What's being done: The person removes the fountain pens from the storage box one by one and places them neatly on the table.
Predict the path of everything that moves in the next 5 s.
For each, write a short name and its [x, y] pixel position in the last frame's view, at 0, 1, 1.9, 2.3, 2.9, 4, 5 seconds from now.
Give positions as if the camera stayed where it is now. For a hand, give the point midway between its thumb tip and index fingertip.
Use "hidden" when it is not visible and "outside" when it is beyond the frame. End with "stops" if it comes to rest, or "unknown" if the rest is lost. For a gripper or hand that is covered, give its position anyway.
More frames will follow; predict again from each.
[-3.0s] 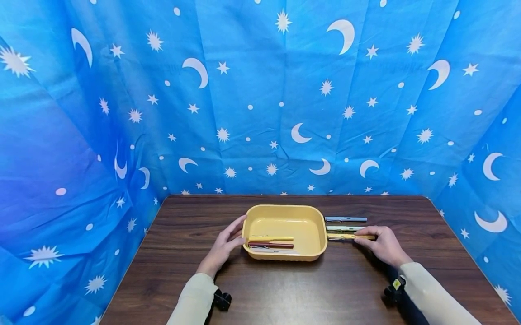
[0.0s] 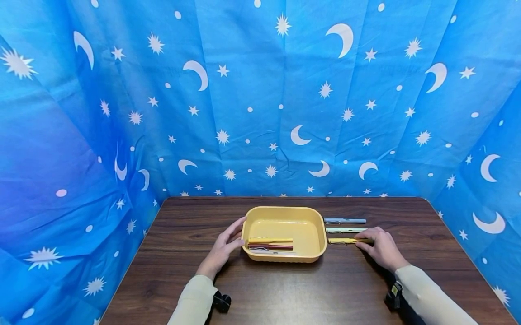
right hand: [342, 239] [343, 227] [315, 204] [289, 201] [268, 203] [263, 225] [266, 239]

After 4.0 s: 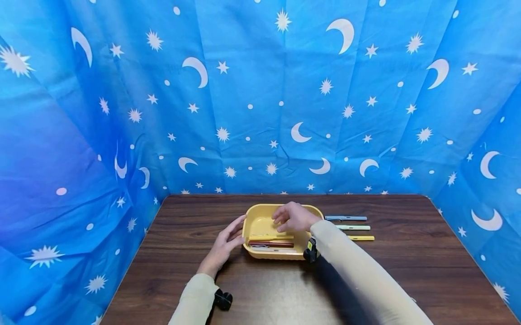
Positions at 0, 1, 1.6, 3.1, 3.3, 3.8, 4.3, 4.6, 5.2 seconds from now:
yellow fountain pen: [271, 237] [271, 238] [271, 236] [278, 231] [280, 230] [285, 226] [290, 224] [296, 219] [315, 222]
right hand: [263, 223] [267, 237] [267, 235] [272, 229] [274, 228] [277, 223] [282, 219] [287, 217] [305, 221]

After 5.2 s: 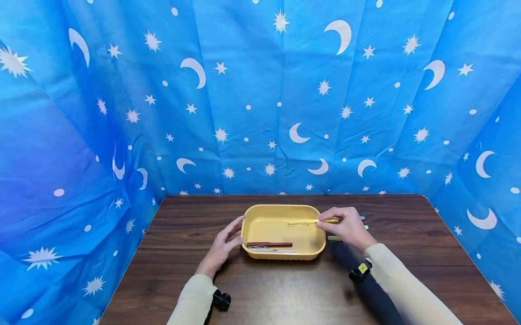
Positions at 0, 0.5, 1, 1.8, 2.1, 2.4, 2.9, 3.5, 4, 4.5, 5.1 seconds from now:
yellow fountain pen: [313, 222] [325, 229] [343, 238] [357, 243] [357, 245] [359, 244] [357, 243] [355, 240] [358, 236] stops
right hand: [304, 221] [318, 225] [334, 231] [345, 242] [344, 245] [343, 246] [344, 246] [343, 245] [344, 242] [343, 242] [342, 236]

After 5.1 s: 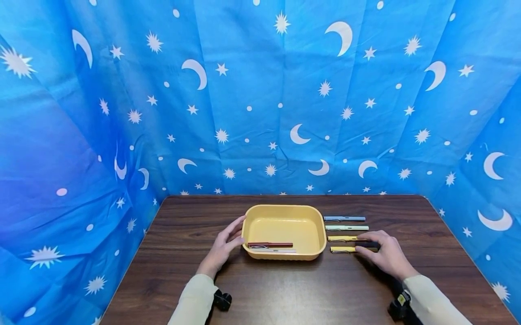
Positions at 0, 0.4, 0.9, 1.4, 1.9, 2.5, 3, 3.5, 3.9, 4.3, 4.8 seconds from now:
dark red fountain pen: [270, 245] [270, 245] [270, 245] [270, 245] [270, 245] [270, 245] [270, 245] [269, 245] [269, 244] [270, 239] [274, 231]
right hand: [342, 240] [336, 225] [318, 212] [292, 206] [272, 209] [260, 222] [263, 237] [264, 244] [265, 243] [264, 239] [267, 231]

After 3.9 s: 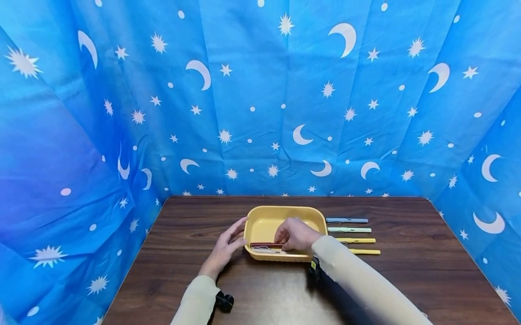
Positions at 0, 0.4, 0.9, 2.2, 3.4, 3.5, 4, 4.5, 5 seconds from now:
dark red fountain pen: [272, 245] [273, 239] [277, 231] [314, 219] [350, 228] [355, 231] [367, 249] [364, 259] [363, 265]
right hand: [267, 244] [267, 239] [270, 231] [304, 219] [340, 229] [347, 232] [357, 248] [356, 256] [354, 260]

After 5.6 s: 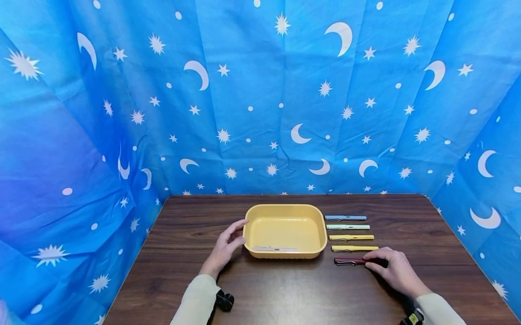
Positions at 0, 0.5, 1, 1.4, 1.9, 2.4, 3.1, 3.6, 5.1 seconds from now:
right hand: [350, 258] [350, 258] [350, 257] [350, 256] [346, 236] [315, 215] [276, 220] [269, 235] [270, 244]

